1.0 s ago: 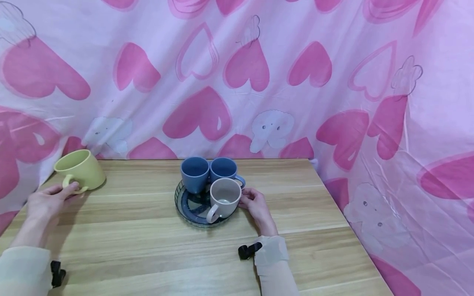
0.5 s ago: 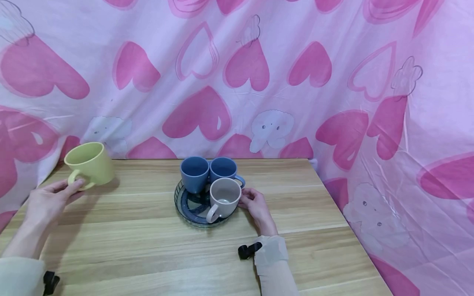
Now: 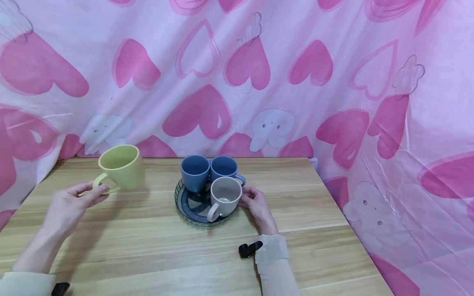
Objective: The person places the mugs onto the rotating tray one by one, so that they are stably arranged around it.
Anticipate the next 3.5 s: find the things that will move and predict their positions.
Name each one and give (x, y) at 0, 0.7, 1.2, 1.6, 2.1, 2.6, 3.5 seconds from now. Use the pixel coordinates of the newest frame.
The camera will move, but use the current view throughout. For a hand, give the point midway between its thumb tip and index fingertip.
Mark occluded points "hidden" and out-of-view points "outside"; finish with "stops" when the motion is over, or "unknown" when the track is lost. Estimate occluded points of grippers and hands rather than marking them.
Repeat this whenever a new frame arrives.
yellow-green mug: (122, 168) (154, 181) (182, 191) (190, 194) (193, 194) (193, 195) (196, 198)
left hand: (104, 188) (129, 195) (155, 195) (164, 196) (168, 194) (171, 192) (177, 190)

